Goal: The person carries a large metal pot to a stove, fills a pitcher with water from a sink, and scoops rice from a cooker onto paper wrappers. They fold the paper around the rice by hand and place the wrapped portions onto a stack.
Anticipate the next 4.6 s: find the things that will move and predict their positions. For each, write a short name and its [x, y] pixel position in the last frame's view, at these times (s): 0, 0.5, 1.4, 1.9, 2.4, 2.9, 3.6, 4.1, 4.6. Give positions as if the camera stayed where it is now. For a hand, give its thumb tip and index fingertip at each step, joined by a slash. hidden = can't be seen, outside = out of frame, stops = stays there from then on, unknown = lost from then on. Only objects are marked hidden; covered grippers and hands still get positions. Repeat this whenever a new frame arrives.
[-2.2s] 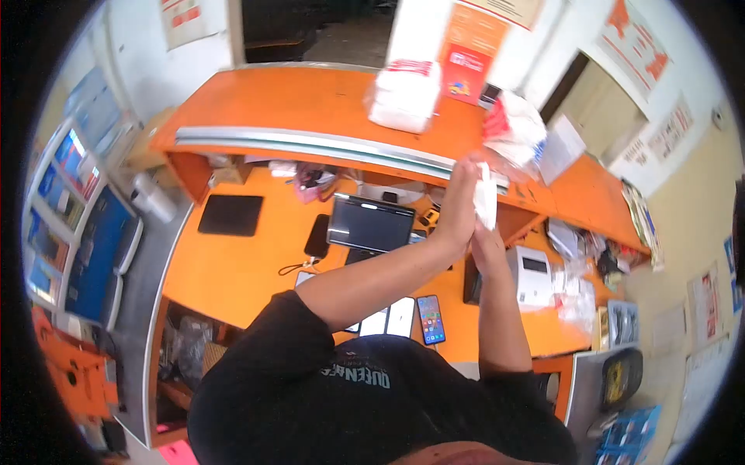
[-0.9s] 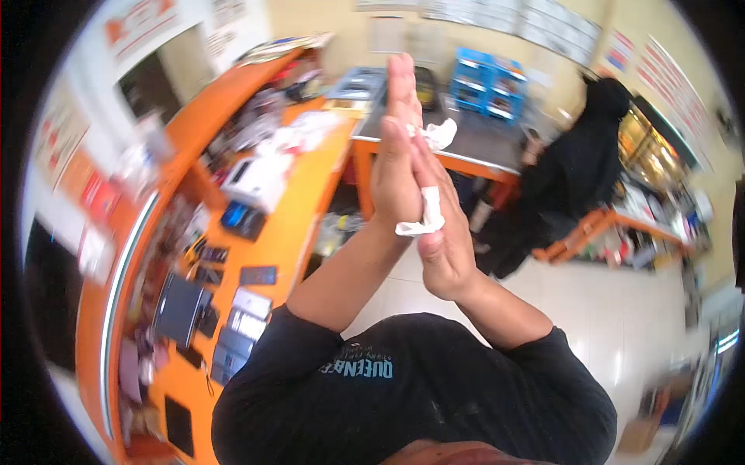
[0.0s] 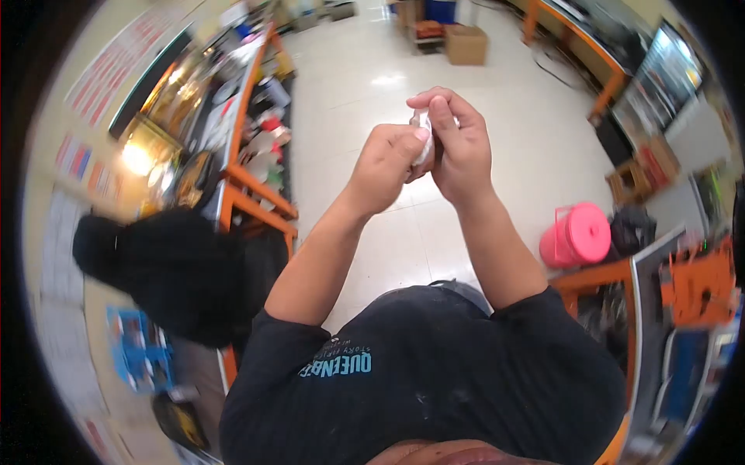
white tissue: [421, 137] [551, 52] [648, 118] [662, 192] hidden hidden hidden hidden hidden
left hand: [418, 129]/[418, 170] [549, 44]/[564, 48] [603, 69]/[609, 82] [478, 85]/[469, 91] [563, 31]/[570, 42] outside/[518, 2] [415, 21]/[421, 21] [364, 22]/[367, 25] [362, 52]/[358, 59]
right hand: [448, 101]/[422, 103] [566, 56]/[564, 36] [661, 106]/[662, 107] [678, 200]/[681, 212] [591, 32]/[592, 30] outside [469, 24]/[472, 26] [414, 20]/[416, 22] [340, 6]/[338, 6]

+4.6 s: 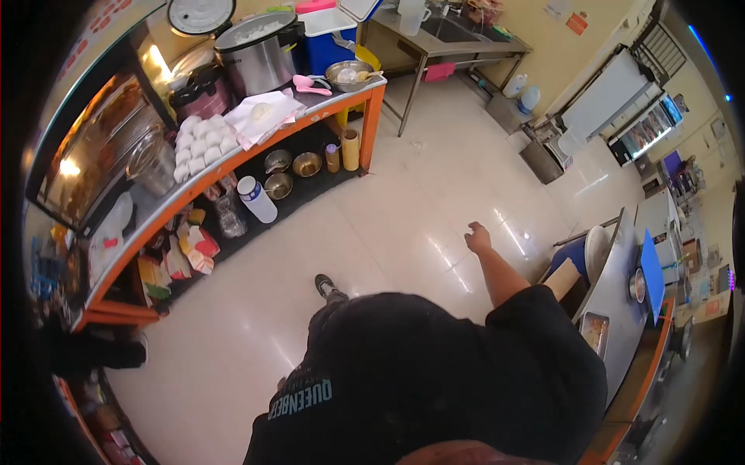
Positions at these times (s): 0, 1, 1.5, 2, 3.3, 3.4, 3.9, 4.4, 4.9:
white paper wrapper with rice: [263, 114] [262, 113] [261, 110] [263, 109] [277, 126] [277, 124] [272, 122] [269, 116] [283, 113]
left hand: [297, 379]/[286, 372] [261, 130]/[259, 127] [253, 121]/[249, 122] [256, 121]/[253, 117] [249, 132]/[250, 141] [248, 130]/[248, 138] [249, 115]/[248, 105] [246, 118]/[245, 116] [276, 110]/[274, 96]
right hand: [465, 236]/[467, 227] [293, 105]/[290, 105] [286, 96]/[287, 95] [283, 93]/[284, 92] [293, 102]/[303, 105] [294, 102]/[301, 103] [281, 100]/[278, 94] [290, 98]/[289, 94] [296, 102]/[294, 98]

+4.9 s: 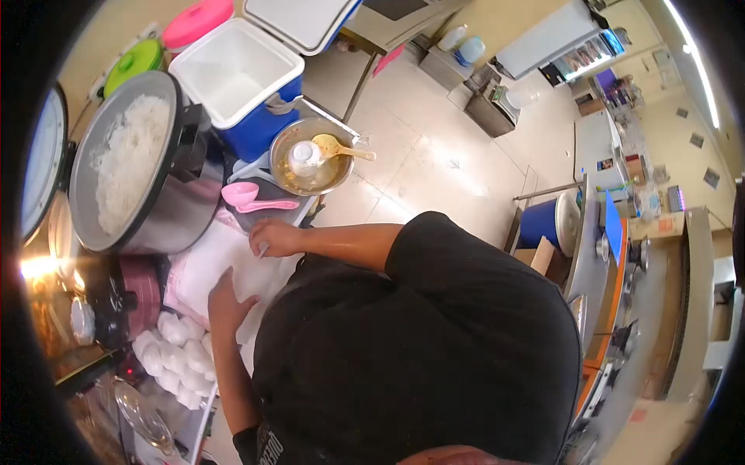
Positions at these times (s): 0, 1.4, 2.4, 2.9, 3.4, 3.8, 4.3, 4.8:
white paper wrapper with rice: [250, 273] [250, 303] [243, 291] [243, 295] [239, 292] [199, 317] [153, 368] [132, 352]
left hand: [255, 300]/[228, 269] [257, 324]/[241, 316] [233, 304]/[227, 300] [244, 318]/[239, 308] [238, 304]/[223, 291] [212, 324]/[182, 317] [165, 368]/[142, 372] [139, 358]/[122, 351]
right hand: [265, 258]/[260, 256] [267, 287]/[249, 282] [247, 274]/[240, 274] [258, 277]/[249, 277] [255, 282]/[234, 277] [192, 309]/[188, 299] [189, 315]/[188, 309] [253, 216]/[243, 191]

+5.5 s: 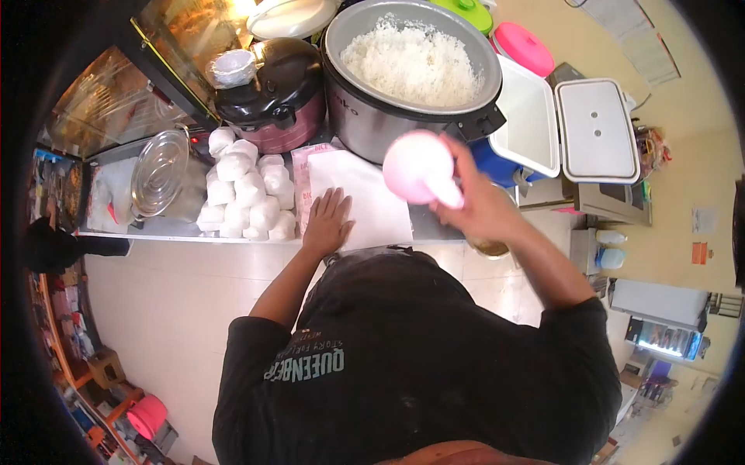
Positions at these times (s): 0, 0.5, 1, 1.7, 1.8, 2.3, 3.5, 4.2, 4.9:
white paper wrapper with rice: [363, 200] [363, 200] [363, 200] [363, 200] [363, 200] [363, 200] [360, 209] [363, 228] [352, 216]
pink rice scoop: [420, 169] [372, 58] [411, 100] [431, 114] [402, 154] [347, 203] [434, 192] stops
left hand: [351, 223]/[347, 198] [350, 217]/[346, 192] [351, 215]/[349, 190] [341, 234]/[339, 210] [339, 241]/[336, 220] [336, 244]/[335, 226] [319, 245]/[321, 238] [320, 220]/[314, 235] [310, 225]/[307, 229]
right hand: [433, 200]/[446, 131] [394, 59]/[387, 44] [438, 100]/[434, 103] [456, 127]/[439, 138] [428, 155]/[406, 159] [352, 220]/[361, 189] [399, 239]/[395, 230] [397, 218]/[406, 229] [393, 216]/[403, 220]

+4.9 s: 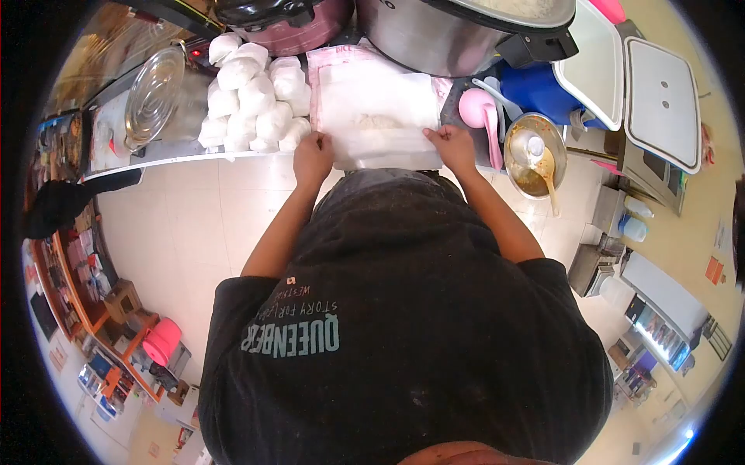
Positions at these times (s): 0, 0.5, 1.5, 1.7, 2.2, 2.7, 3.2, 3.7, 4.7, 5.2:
white paper wrapper with rice: [378, 126] [381, 123] [389, 128] [397, 130] [397, 133] [391, 138] [389, 139] [380, 142] [379, 122] [379, 124]
left hand: [327, 134]/[324, 139] [355, 101]/[353, 85] [378, 141]/[402, 101] [380, 145]/[395, 114] [373, 133]/[388, 120] [370, 133]/[386, 119] [345, 161]/[355, 140] [355, 154]/[356, 143] [361, 116]/[362, 108] [357, 133]/[359, 123]
right hand: [427, 131]/[438, 137] [411, 103]/[411, 89] [434, 140]/[434, 131] [436, 136]/[438, 128] [442, 148]/[440, 143] [413, 140]/[411, 134] [436, 156]/[430, 150] [400, 156]/[401, 142] [401, 124]/[400, 113] [400, 142]/[400, 125]

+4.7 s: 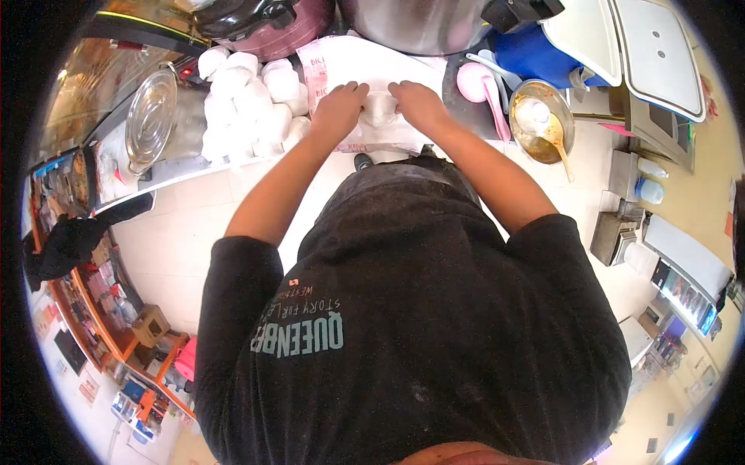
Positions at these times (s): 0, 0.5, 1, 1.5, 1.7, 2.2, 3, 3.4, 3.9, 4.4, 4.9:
white paper wrapper with rice: [380, 109] [379, 111] [383, 83] [344, 145] [323, 139] [204, 70] [216, 60] stops
pink rice scoop: [476, 84] [476, 84] [476, 84] [476, 84] [476, 84] [476, 84] [457, 75] outside outside outside outside
left hand: [359, 105]/[359, 97] [358, 123]/[359, 112] [368, 106]/[362, 75] [335, 173]/[331, 121] [300, 160]/[299, 133] [199, 101]/[177, 78] [381, 125]/[390, 102] [383, 121]/[391, 97] [380, 119]/[387, 94] [380, 119]/[387, 94] [365, 133]/[370, 107]
right hand: [401, 107]/[398, 96] [403, 125]/[400, 109] [391, 111]/[398, 65] [332, 137]/[308, 140] [311, 119]/[297, 127] [315, 99]/[308, 98] [473, 89]/[478, 50] outside outside outside outside

